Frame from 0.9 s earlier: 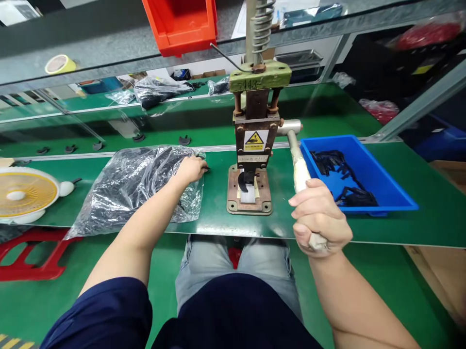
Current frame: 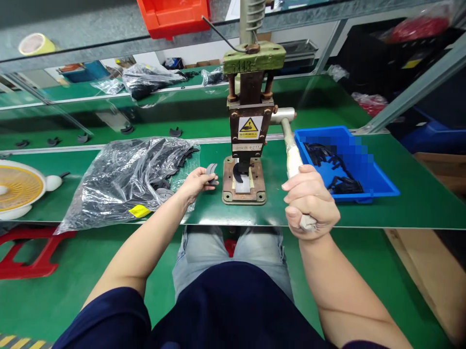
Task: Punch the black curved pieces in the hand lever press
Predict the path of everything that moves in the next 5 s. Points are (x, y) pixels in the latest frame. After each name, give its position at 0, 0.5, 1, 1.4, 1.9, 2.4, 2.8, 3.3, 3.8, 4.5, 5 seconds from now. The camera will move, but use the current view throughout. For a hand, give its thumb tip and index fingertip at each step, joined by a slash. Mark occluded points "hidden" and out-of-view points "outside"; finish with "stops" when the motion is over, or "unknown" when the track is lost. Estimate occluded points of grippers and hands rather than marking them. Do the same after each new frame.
tape-wrapped press lever: (294, 163) (294, 163) (291, 162) (290, 161) (291, 162) (318, 111) (357, 85) stops
black curved piece: (238, 173) (238, 173) (238, 173) (238, 173) (238, 173) (238, 173) (238, 173) (245, 190) (246, 199) (235, 193) (212, 177)
black curved piece: (212, 172) (229, 173) (228, 170) (229, 168) (230, 169) (228, 171) (224, 174) (219, 188) (221, 203) (224, 209) (211, 185)
thin black strip: hidden hidden hidden hidden hidden (241, 174) (241, 174) (249, 190) (254, 200) (249, 203) hidden
left hand: (217, 173)/(209, 174) (234, 165)/(228, 170) (237, 170)/(230, 171) (238, 171)/(230, 171) (240, 172)/(231, 172) (237, 171)/(232, 172) (232, 172)/(227, 174) (235, 186)/(226, 190) (242, 195)/(230, 199) (237, 197)/(221, 206) (220, 177)/(213, 184)
right hand: (286, 207)/(290, 214) (286, 206)/(290, 213) (287, 206)/(290, 212) (286, 207)/(289, 212) (289, 205)/(290, 212) (345, 115)/(392, 54) (280, 164)/(288, 152) (233, 193)/(238, 190) (238, 201)/(240, 201) (239, 207)/(238, 204) (255, 201)/(253, 190)

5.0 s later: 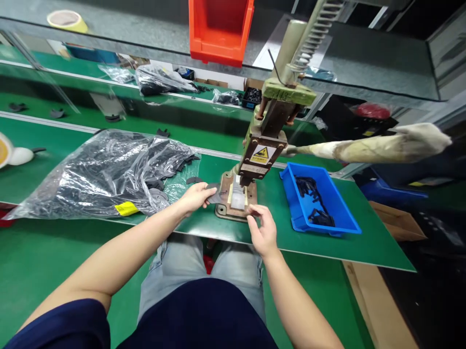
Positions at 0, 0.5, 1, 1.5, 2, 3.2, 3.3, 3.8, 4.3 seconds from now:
black curved piece: (213, 188) (219, 143) (217, 149) stops
black curved piece: (213, 196) (219, 144) (216, 150) stops
thin black strip: hidden hidden hidden hidden hidden (325, 210) (317, 215) (242, 233) (237, 235)
left hand: (220, 189)/(211, 195) (217, 140)/(216, 149) (222, 223)/(225, 220) (228, 253)/(230, 256) (206, 207)/(208, 213) (208, 207)/(207, 213) (213, 211)/(212, 214) (236, 234)/(240, 227) (231, 238)/(235, 232)
right hand: (249, 219)/(249, 207) (277, 237)/(270, 232) (213, 233)/(213, 207) (276, 217)/(271, 211) unknown

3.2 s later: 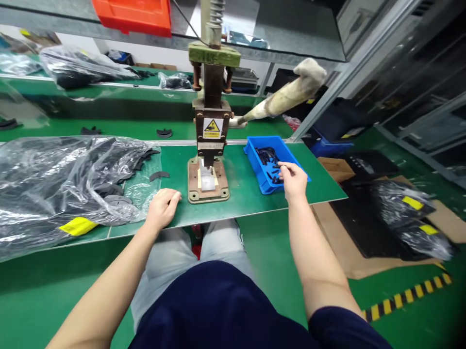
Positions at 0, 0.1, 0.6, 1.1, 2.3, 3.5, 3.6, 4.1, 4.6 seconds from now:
tape-wrapped press lever: (280, 101) (280, 101) (280, 101) (280, 101) (262, 139) (248, 154) stops
black curved piece: (159, 175) (159, 175) (159, 175) (159, 175) (159, 175) (160, 167) (163, 168) (183, 174) (198, 164)
thin black strip: (280, 167) (273, 172) (209, 204) (204, 207) (206, 172) stops
left hand: (179, 195)/(181, 202) (184, 197)/(185, 201) (210, 210)/(213, 204) (206, 216)/(209, 209) (203, 173)/(205, 173) (159, 171)/(160, 167) (161, 171)/(162, 168) (186, 178)/(181, 180) (205, 169)/(196, 171)
right hand: (283, 165)/(279, 164) (276, 171)/(272, 169) (217, 198)/(217, 210) (212, 201)/(214, 212) (272, 157)/(261, 150) (243, 184)/(247, 189) stops

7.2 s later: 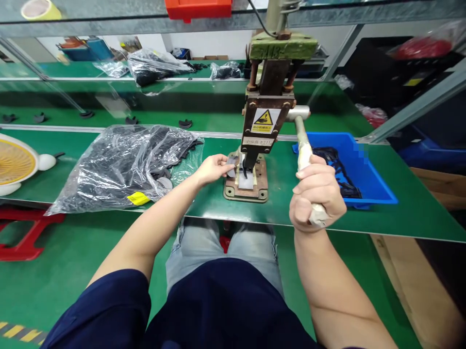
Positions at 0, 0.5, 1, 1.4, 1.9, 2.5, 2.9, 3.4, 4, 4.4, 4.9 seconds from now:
tape-wrapped press lever: (306, 158) (305, 157) (304, 158) (383, 81) (401, 77) stops
black curved piece: (245, 169) (245, 169) (245, 169) (245, 169) (244, 184) (240, 187) (250, 189) (230, 189) (229, 182) (213, 168) (213, 119)
black curved piece: (231, 164) (235, 165) (236, 166) (230, 168) (219, 181) (220, 185) (220, 191) (215, 188) (221, 195) (212, 171) (213, 121)
thin black strip: (246, 170) (246, 170) (246, 170) (246, 170) (248, 186) (249, 189) (255, 189) (247, 191) (247, 191) hidden hidden
left hand: (238, 167)/(231, 165) (242, 167)/(234, 167) (244, 169)/(234, 169) (240, 167)/(230, 169) (239, 183)/(224, 184) (241, 187)/(227, 185) (244, 187)/(232, 187) (233, 184)/(225, 183) (234, 184)/(227, 180) (219, 162)/(211, 167) (218, 136)/(215, 136)
right hand: (298, 195)/(299, 202) (300, 195)/(301, 202) (296, 195)/(300, 204) (382, 108)/outside (236, 188)/(239, 185) (237, 190)/(239, 187) (242, 190)/(243, 187) (237, 195)/(236, 188) (240, 196)/(237, 190) (275, 192)/(276, 182) (344, 188)/(334, 184)

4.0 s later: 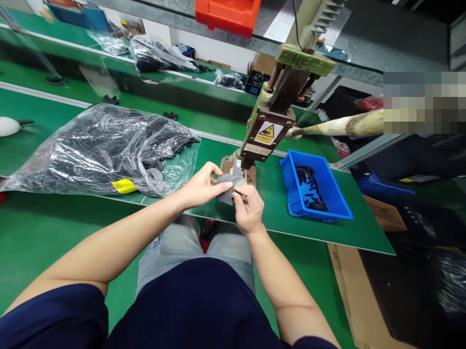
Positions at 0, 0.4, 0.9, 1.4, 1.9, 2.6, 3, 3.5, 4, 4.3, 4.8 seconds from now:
tape-wrapped press lever: (371, 123) (371, 123) (371, 123) (371, 123) (371, 123) (371, 123) (371, 123) (371, 123) (351, 153) (296, 171) (296, 169)
black curved piece: (230, 181) (212, 165) (222, 120) stops
black curved piece: (226, 191) (212, 166) (222, 122) stops
thin black strip: hidden hidden hidden hidden (316, 191) (255, 204) (249, 210) (239, 173) stops
left hand: (232, 184)/(224, 180) (215, 162)/(206, 166) (216, 137)/(214, 137) (200, 183)/(199, 177) (199, 185)/(197, 181) (247, 211)/(255, 198) (240, 216)/(246, 210) (229, 172)/(232, 172) (233, 174)/(237, 175) (234, 175)/(238, 176) (153, 175)/(164, 172)
right hand: (234, 196)/(233, 190) (264, 197)/(265, 188) (318, 200)/(311, 197) (301, 183)/(304, 181) (309, 191)/(315, 190) (263, 206)/(261, 209) (251, 207)/(250, 210) (411, 152)/(371, 133) (355, 163)/(343, 170) (282, 207)/(288, 214) (283, 201)/(287, 209)

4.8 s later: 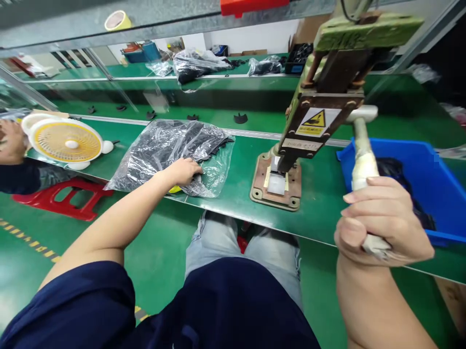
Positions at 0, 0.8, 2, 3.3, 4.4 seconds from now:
black curved piece: (198, 175) (260, 164) (276, 174) stops
black curved piece: hidden hidden hidden (204, 172) (225, 166)
left hand: (192, 178)/(201, 176) (259, 161)/(252, 167) (278, 173)/(272, 174) (200, 179)/(199, 163) (228, 170)/(227, 167)
right hand: (340, 215)/(350, 226) (339, 219)/(349, 231) (352, 220)/(352, 229) stops

